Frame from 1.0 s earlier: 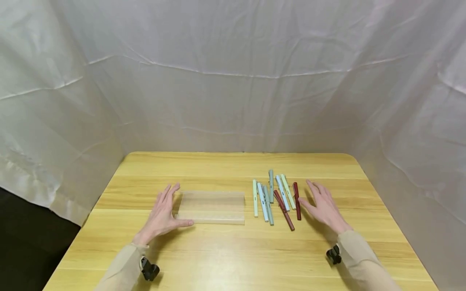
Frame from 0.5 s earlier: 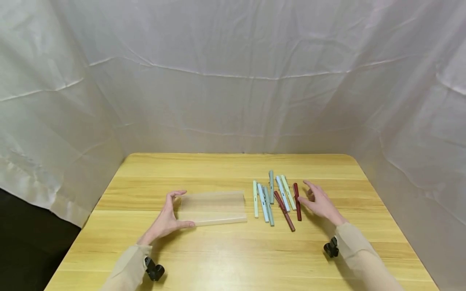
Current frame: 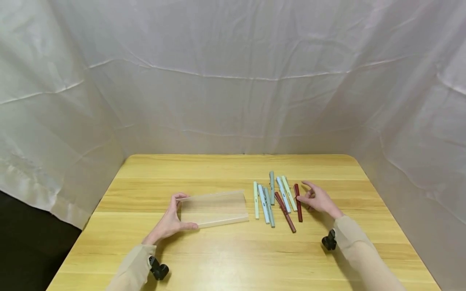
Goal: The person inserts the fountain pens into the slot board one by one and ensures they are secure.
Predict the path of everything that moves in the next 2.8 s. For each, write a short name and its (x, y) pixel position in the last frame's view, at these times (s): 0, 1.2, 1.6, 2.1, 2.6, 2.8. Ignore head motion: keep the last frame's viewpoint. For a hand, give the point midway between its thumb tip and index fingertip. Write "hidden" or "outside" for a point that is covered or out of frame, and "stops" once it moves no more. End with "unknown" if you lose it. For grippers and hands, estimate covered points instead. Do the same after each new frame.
dark red fountain pen: (299, 203) (300, 204) (302, 205) (303, 203) (296, 197) (290, 194)
right hand: (301, 190) (298, 191) (299, 193) (301, 188) (297, 180) (292, 180)

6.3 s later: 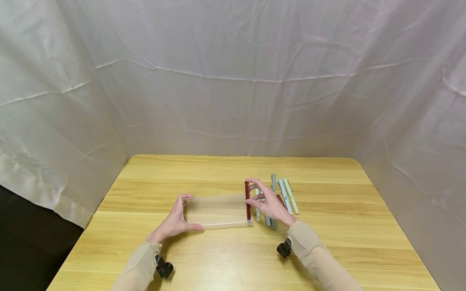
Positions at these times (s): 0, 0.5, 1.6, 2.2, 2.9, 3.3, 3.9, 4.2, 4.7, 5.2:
pale green fountain pen: (291, 196) (291, 196) (291, 196) (291, 196) (291, 196) (291, 196) (291, 196) (291, 198) (294, 205) (293, 209)
right hand: (247, 191) (247, 190) (249, 190) (261, 191) (284, 193) (293, 195) (298, 196) stops

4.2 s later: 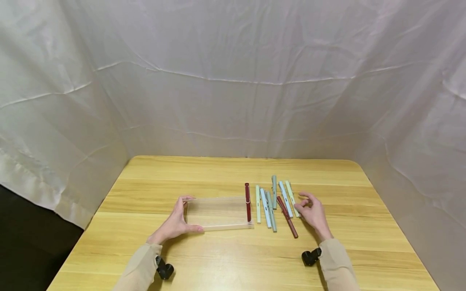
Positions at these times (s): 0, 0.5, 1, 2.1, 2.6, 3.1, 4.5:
pale green fountain pen: (293, 199) (295, 205) (295, 210) (298, 215) (298, 213) (301, 208) (293, 202)
right hand: (298, 199) (298, 199) (297, 201) (299, 202) (300, 201) (304, 196) (301, 190)

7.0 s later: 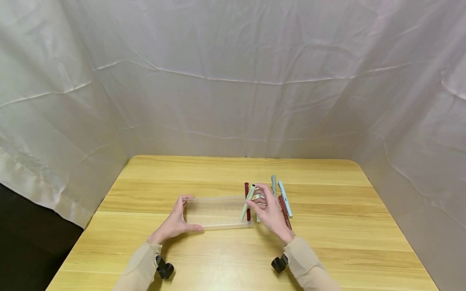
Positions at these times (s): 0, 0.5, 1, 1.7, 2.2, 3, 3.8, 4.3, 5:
right hand: (251, 194) (247, 197) (242, 198) (242, 195) (241, 196) (241, 193) stops

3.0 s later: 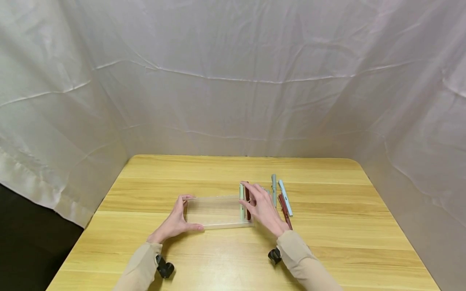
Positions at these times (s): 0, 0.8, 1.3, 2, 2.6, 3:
right hand: (242, 192) (241, 192) (241, 191) (242, 191) (251, 193) (261, 192)

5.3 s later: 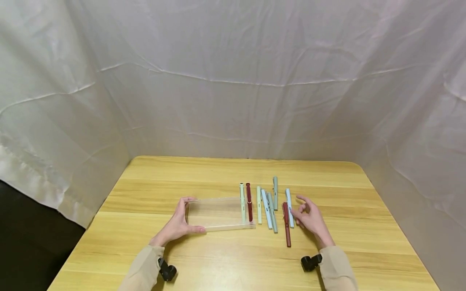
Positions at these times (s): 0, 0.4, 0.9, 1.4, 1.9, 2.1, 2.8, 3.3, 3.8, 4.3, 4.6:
light blue fountain pen: (290, 208) (294, 209) (295, 212) (296, 215) (296, 215) (296, 215) (297, 216) (297, 216) (296, 214) (296, 211) (295, 208)
right hand: (295, 203) (296, 202) (296, 199) (295, 200) (295, 200) (296, 201) (298, 201) (299, 200) (301, 199) (301, 195) (301, 193)

